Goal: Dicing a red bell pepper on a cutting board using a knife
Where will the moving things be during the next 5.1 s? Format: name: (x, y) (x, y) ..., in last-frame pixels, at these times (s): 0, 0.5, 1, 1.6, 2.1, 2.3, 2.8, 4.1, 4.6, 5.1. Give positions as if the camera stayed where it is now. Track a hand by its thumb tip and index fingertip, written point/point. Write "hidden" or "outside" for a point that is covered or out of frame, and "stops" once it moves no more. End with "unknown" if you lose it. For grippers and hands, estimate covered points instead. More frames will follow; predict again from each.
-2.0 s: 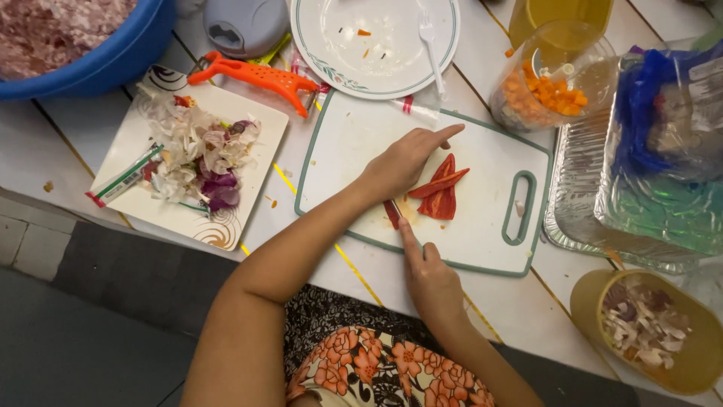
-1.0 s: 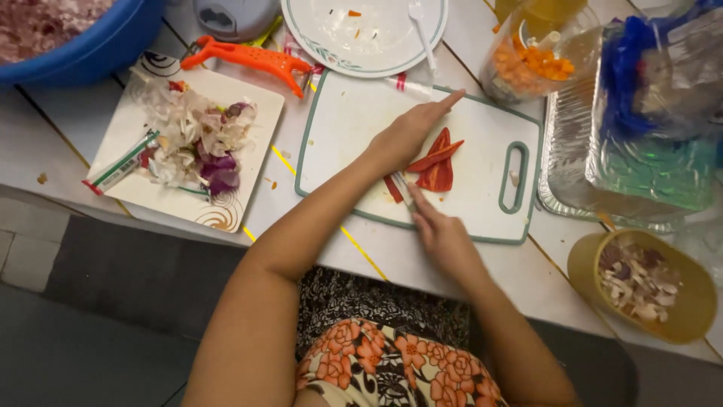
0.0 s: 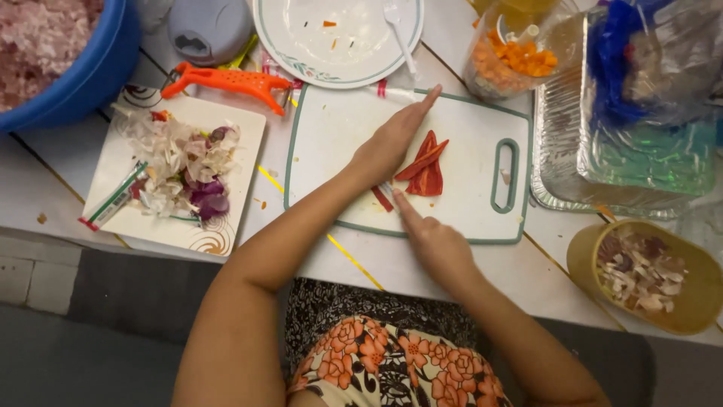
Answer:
small kitchen knife: (394, 199) (401, 190) (396, 210) (396, 209) (397, 212) (397, 216) (390, 205) (401, 219) (403, 223) (427, 237)
red bell pepper strip: (381, 197) (374, 186) (372, 184) (367, 177) (367, 181) (365, 181) (370, 180) (369, 180) (370, 181) (380, 198)
left hand: (418, 127)/(438, 88) (364, 183)/(371, 176) (361, 185)/(365, 182) (355, 184)/(362, 174) (357, 180)/(361, 178) (361, 184)/(362, 180) (364, 183)/(362, 177) (361, 188)/(367, 184) (364, 191)/(369, 184) (374, 192)/(392, 176)
right hand: (404, 227)/(393, 194) (417, 229)/(404, 194) (416, 253)/(407, 220) (422, 252)/(403, 220) (422, 256)/(404, 217) (416, 248)/(402, 211) (419, 260)/(399, 216) (432, 269)/(407, 229) (436, 274)/(410, 228) (446, 281)/(437, 239)

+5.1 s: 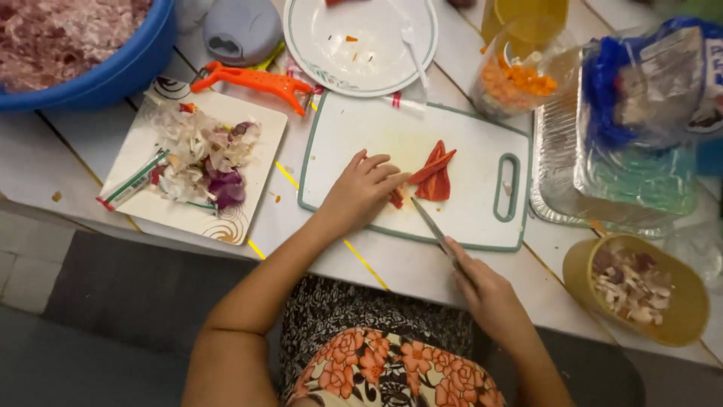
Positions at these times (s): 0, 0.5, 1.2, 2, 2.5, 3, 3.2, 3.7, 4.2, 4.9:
small kitchen knife: (438, 235) (445, 224) (403, 221) (393, 204) (388, 200) (400, 218) (396, 219) (380, 204) (387, 210) (384, 218)
red bell pepper strip: (394, 197) (374, 192) (376, 188) (376, 187) (375, 188) (369, 190) (365, 194) (365, 188) (366, 189) (359, 193)
left hand: (389, 191)/(408, 176) (369, 203)/(364, 189) (371, 199)/(370, 189) (371, 196)/(370, 190) (369, 198)/(368, 192) (373, 200)/(365, 192) (369, 204)/(358, 193) (361, 197)/(357, 190) (361, 202)/(360, 197) (355, 205)/(350, 196)
right hand: (455, 278)/(448, 238) (453, 260)/(456, 236) (421, 259)/(411, 231) (413, 243)/(398, 212) (409, 237)/(393, 206) (416, 257)/(404, 228) (416, 256)/(402, 227) (405, 246)/(386, 212) (415, 252)/(396, 220) (406, 254)/(391, 225)

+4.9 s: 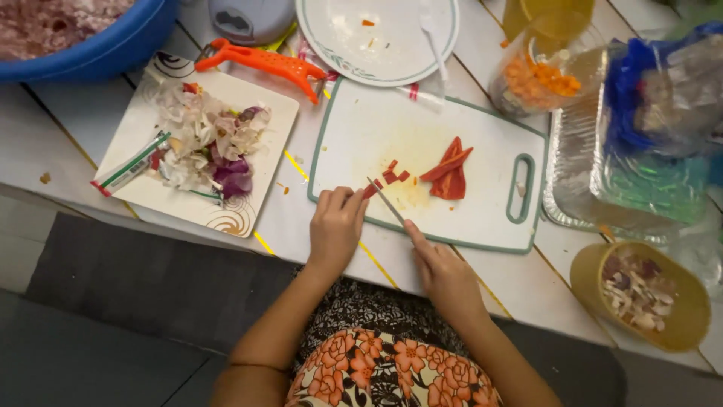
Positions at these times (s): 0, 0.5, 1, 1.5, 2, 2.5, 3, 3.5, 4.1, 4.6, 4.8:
small kitchen knife: (398, 216) (392, 211) (409, 196) (381, 204) (404, 210) (400, 215) (391, 216) (371, 203) (453, 203) (457, 209) (463, 211)
red bell pepper strip: (372, 189) (371, 187) (369, 189) (368, 187) (366, 193) (365, 192) (363, 194) (366, 191) (408, 173) hidden hidden
left hand: (367, 202)/(362, 192) (365, 198)/(364, 192) (371, 198)/(364, 189) (363, 198)/(361, 195) (365, 198)/(361, 196) (356, 202)/(353, 197) (361, 203)/(357, 194) (359, 200)/(361, 198) (398, 169)/(404, 153) (394, 184)/(399, 180) (381, 185)/(387, 183)
right hand: (419, 254)/(405, 225) (418, 254)/(399, 220) (426, 237)/(417, 200) (407, 245)/(387, 213) (425, 250)/(410, 216) (420, 258)/(406, 222) (407, 262)/(401, 226) (398, 245)/(381, 209) (461, 250)/(466, 217) (466, 256)/(471, 224) (469, 257)/(476, 225)

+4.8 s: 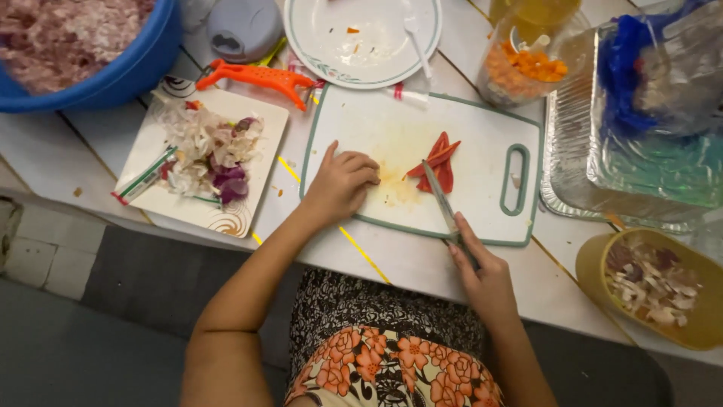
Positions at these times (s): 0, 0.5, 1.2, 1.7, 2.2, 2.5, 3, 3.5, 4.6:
small kitchen knife: (445, 208) (439, 211) (429, 219) (458, 205) (501, 198) (497, 199) (492, 203) (496, 206) (408, 208)
narrow red bell pepper strip: (435, 161) (435, 161) (435, 161) (435, 161) (435, 161) (435, 161) (447, 156) (387, 198) (383, 184)
left hand: (367, 187)/(372, 185) (374, 211)/(375, 189) (363, 208)/(352, 206) (364, 161)/(352, 174) (598, 20)/(558, 48) (584, 21)/(565, 27) (425, 171)/(433, 153) (384, 196)/(390, 201) (376, 195)/(375, 186)
right hand: (453, 253)/(458, 222) (450, 256)/(453, 224) (441, 259)/(439, 225) (462, 247)/(472, 216) (489, 238)/(511, 209) (487, 240)/(508, 208) (482, 245)/(502, 216) (484, 244)/(507, 212) (424, 251)/(410, 215)

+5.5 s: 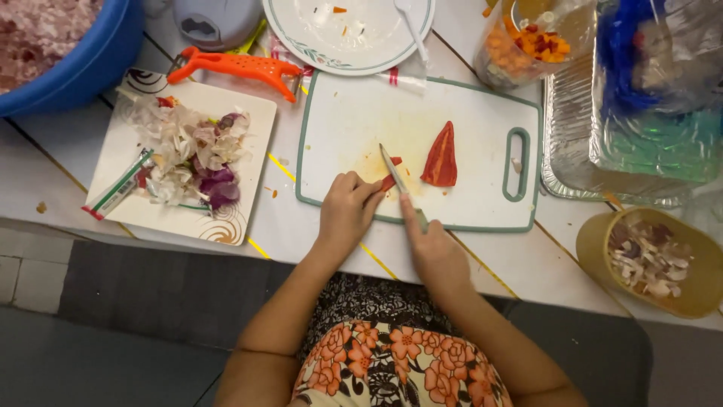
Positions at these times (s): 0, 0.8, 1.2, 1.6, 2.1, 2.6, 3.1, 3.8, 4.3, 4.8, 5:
small kitchen knife: (404, 193) (405, 185) (394, 175) (413, 197) (388, 186) (389, 190) (406, 198) (386, 197) (388, 209) (383, 208) (385, 200)
narrow red bell pepper strip: (386, 183) (385, 173) (387, 184) (376, 187) (379, 177) (379, 186) (368, 185) (365, 183) (365, 183) (357, 182) (356, 186)
left hand: (382, 194)/(379, 185) (381, 186)/(375, 178) (383, 193)/(381, 184) (387, 194)/(374, 178) (380, 188)/(372, 178) (381, 196)/(375, 185) (379, 194)/(359, 171) (365, 192)/(359, 181) (365, 195)/(360, 188) (357, 190)/(354, 185) (365, 194)/(353, 180)
right hand: (425, 231)/(402, 202) (422, 229)/(408, 191) (414, 217)/(398, 180) (434, 235)/(422, 204) (415, 227)/(394, 195) (418, 232)/(394, 197) (426, 241)/(411, 208) (409, 239)/(389, 205) (413, 251)/(394, 218) (411, 247)/(387, 214) (407, 239)/(386, 207)

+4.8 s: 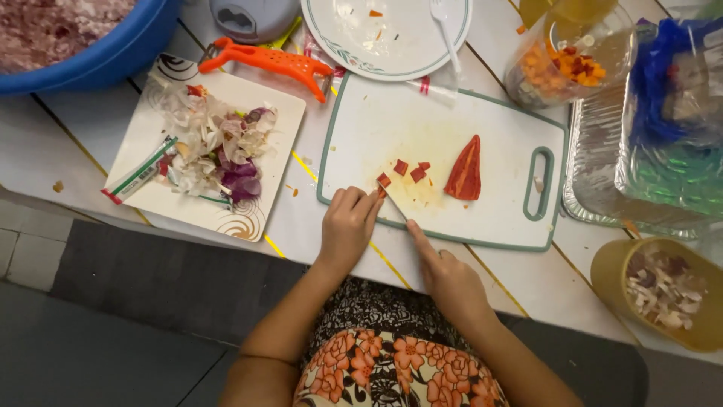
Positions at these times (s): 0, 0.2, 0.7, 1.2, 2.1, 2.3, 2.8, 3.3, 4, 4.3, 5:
small kitchen knife: (404, 219) (408, 212) (390, 205) (439, 202) (454, 192) (460, 192) (475, 195) (519, 199) (524, 197) (543, 201) (460, 220)
narrow red bell pepper strip: (381, 191) (381, 196) (383, 192) (392, 181) hidden hidden hidden hidden hidden hidden hidden
triangular red bell pepper piece: (465, 173) (465, 173) (465, 173) (465, 173) (465, 173) (465, 173) (465, 173) (465, 173) (465, 173) (466, 184) (439, 207)
left hand: (380, 199)/(378, 194) (389, 204)/(377, 190) (381, 203)/(382, 199) (388, 195)/(387, 192) (405, 188)/(404, 175) (399, 201)/(401, 188) (397, 221)/(388, 220) (482, 63)/(454, 106) (580, 37)/(590, 48) (460, 189)/(480, 178) (440, 232)/(440, 215)
right hand: (429, 261)/(408, 226) (426, 253)/(409, 220) (414, 249)/(396, 215) (450, 247)/(445, 209) (459, 234)/(460, 197) (467, 236)/(470, 200) (478, 239)/(486, 207) (506, 237)/(528, 207) (503, 238)/(526, 220) (518, 239)/(550, 217) (469, 267)/(474, 235)

